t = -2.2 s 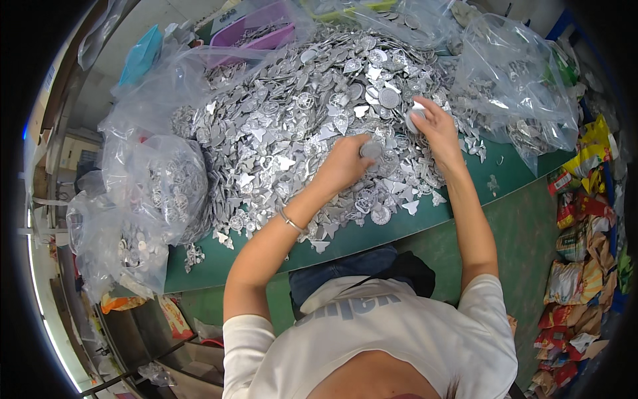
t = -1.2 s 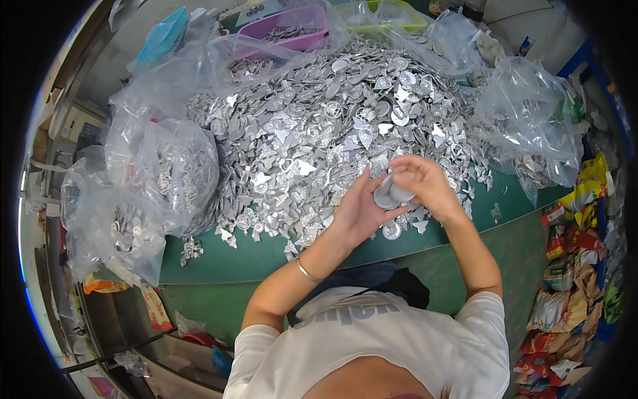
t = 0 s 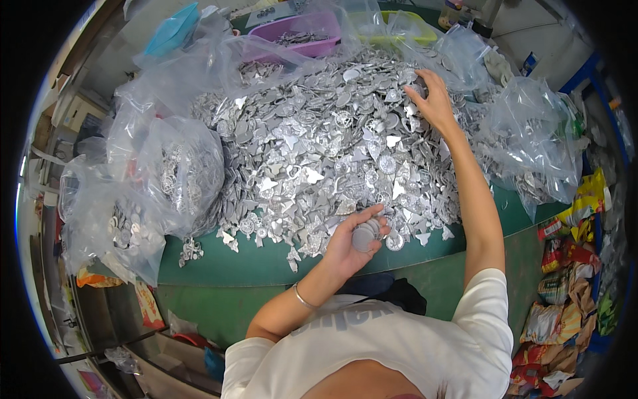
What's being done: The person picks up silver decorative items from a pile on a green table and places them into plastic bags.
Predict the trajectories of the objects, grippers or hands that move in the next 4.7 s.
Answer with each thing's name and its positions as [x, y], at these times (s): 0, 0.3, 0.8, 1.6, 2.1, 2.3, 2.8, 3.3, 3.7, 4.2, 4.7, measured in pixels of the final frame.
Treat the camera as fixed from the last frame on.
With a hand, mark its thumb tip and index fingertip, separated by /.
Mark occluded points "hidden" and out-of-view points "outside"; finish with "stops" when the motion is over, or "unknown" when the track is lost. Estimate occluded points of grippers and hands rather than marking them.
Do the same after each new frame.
stack of round silver medallions: [366, 235] [340, 242] [281, 267] [279, 263] [278, 264] [279, 265] [276, 263] [274, 265] [312, 266] [338, 271] [345, 272]
round silver medallion: hidden hidden hidden hidden hidden hidden hidden hidden [407, 171] [410, 171] [419, 188]
left hand: [365, 212]/[377, 206] [341, 218]/[353, 217] [268, 250]/[279, 246] [269, 256]/[273, 249] [270, 255]/[274, 248] [271, 255]/[275, 248] [269, 255]/[273, 248] [266, 255]/[268, 248] [301, 248]/[310, 243] [338, 247]/[349, 245] [347, 249]/[357, 248]
right hand: [407, 89]/[420, 72] [399, 73]/[420, 60] [404, 75]/[417, 84] [408, 98]/[416, 91] [422, 103]/[430, 96] [415, 109]/[425, 101] [396, 153]/[400, 146] [386, 201]/[385, 191] [391, 204]/[393, 194] [413, 178]/[415, 165] [424, 187]/[419, 180]

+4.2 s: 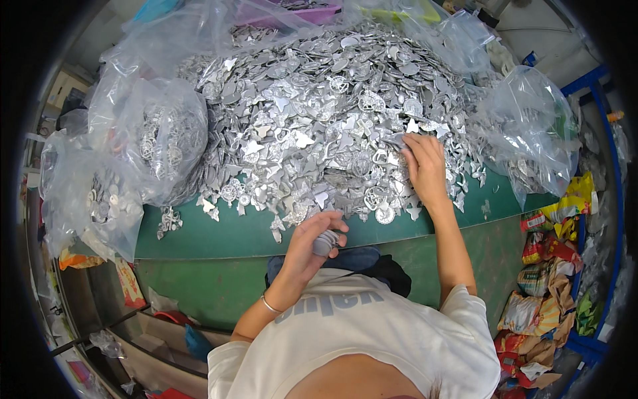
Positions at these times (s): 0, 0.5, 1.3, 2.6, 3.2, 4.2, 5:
stack of round silver medallions: [325, 242] [333, 244] hidden [320, 159] [382, 199] [356, 150] [161, 232]
round silver medallion: [405, 143] [412, 162] [421, 147] [413, 117] hidden hidden hidden
left hand: [326, 217]/[338, 216] [335, 219]/[346, 219] [356, 171]/[346, 157] [344, 154]/[345, 150] [392, 183]/[397, 181] [343, 120]/[367, 121] [151, 220]/[149, 214]
right hand: [408, 151]/[411, 137] [417, 161]/[413, 154] [423, 142]/[423, 134] [412, 116]/[418, 112] [431, 127]/[434, 124] [401, 84]/[409, 66] [396, 174]/[391, 164]

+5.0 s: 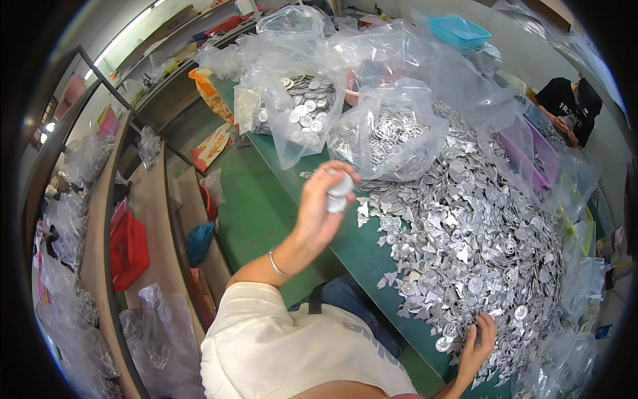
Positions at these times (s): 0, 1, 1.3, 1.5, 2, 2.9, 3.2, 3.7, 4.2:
stack of round silver medallions: [338, 191] [420, 253] [460, 300] [485, 306] [575, 283] hidden hidden hidden hidden
handful of embossed silver medallions: hidden hidden hidden hidden hidden [472, 282] [472, 282] [471, 268] [424, 329]
round silver medallion: hidden hidden hidden hidden hidden [480, 337] [480, 337] [480, 339] [489, 352]
left hand: [344, 176]/[345, 170] [434, 236]/[443, 236] [474, 271]/[480, 290] [493, 286]/[496, 306] [474, 307]/[478, 314] [451, 308]/[467, 295] [459, 288]/[476, 273] [472, 271]/[472, 269] [436, 321]/[435, 326]
right hand: [475, 328]/[479, 319] [444, 325]/[472, 309] [439, 305]/[465, 288] [487, 300]/[491, 294] [584, 267]/[581, 269] [522, 320]/[530, 318] [480, 341]/[492, 331] [475, 345]/[482, 344] [495, 348]/[495, 343]

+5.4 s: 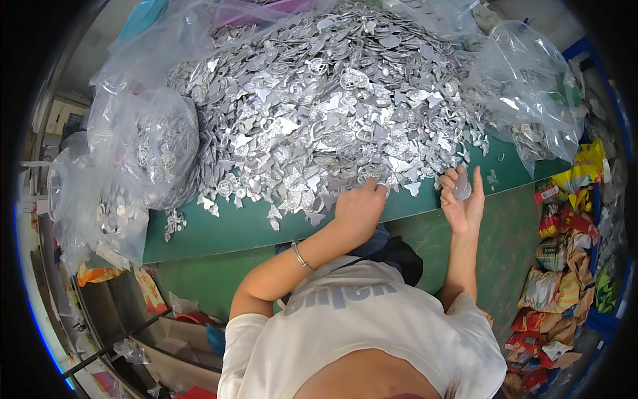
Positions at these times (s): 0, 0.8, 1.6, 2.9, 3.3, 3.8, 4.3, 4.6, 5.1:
handful of embossed silver medallions: hidden hidden [348, 190] [384, 208] [385, 208] [386, 206] [386, 214] stops
round silver medallion: [461, 186] [479, 162] hidden hidden hidden hidden hidden hidden hidden
left hand: [382, 205]/[383, 187] [382, 196]/[378, 189] [349, 169]/[362, 185] [385, 181]/[402, 191] [386, 178]/[409, 184] [382, 174]/[403, 174] [391, 190]/[401, 192] [386, 195]/[397, 191] [393, 197]/[403, 200]
right hand: [472, 168]/[461, 167] [469, 158]/[475, 150] [457, 146]/[460, 140] [452, 143]/[444, 135] [450, 135]/[447, 129] [397, 203]/[397, 192] [395, 135]/[393, 107] [409, 135]/[402, 116] [405, 116]/[407, 102]

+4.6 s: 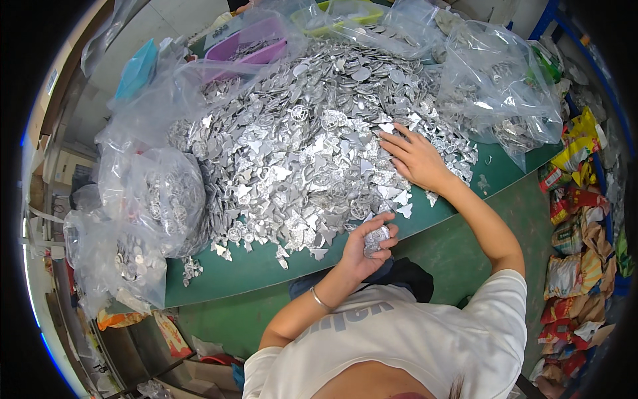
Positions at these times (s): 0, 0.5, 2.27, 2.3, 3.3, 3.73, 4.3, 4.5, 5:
left hand: [381, 221]/[391, 216] [388, 222]/[398, 223] [379, 216]/[398, 218] [380, 217]/[399, 218] [382, 218]/[400, 217] [378, 213]/[399, 214] [374, 215]/[394, 214] [362, 204]/[393, 210] [365, 202]/[395, 210]
right hand: [395, 160]/[385, 143] [388, 143]/[387, 129] [404, 155]/[405, 150] [403, 151]/[405, 147] [379, 126]/[390, 131] [415, 147]/[414, 140] [385, 142]/[390, 138] [390, 144]/[395, 142] [387, 241]/[382, 216]

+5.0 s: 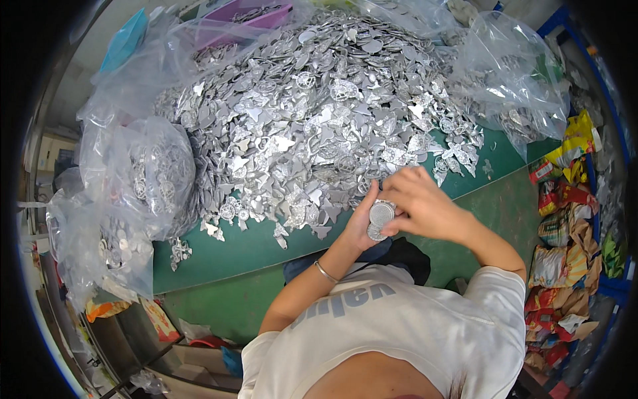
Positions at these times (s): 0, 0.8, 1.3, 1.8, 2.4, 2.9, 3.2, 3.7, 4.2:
round silver medallion: hidden hidden hidden hidden hidden [383, 94] [383, 94] [386, 94] [395, 204]
left hand: [369, 178]/[401, 189] [372, 182]/[401, 188] [381, 190]/[404, 192] [380, 188]/[404, 189] [377, 184]/[404, 187] [383, 199]/[400, 193] [385, 201]/[401, 193] [385, 201]/[403, 192] [378, 190]/[397, 190]
right hand: [394, 220]/[390, 194] [409, 122]/[409, 111] [400, 113]/[388, 104] [394, 112]/[392, 107] [399, 182]/[397, 179] [382, 135]/[384, 120] [389, 153]/[389, 137] [386, 103]/[388, 95] [405, 194]/[407, 189]

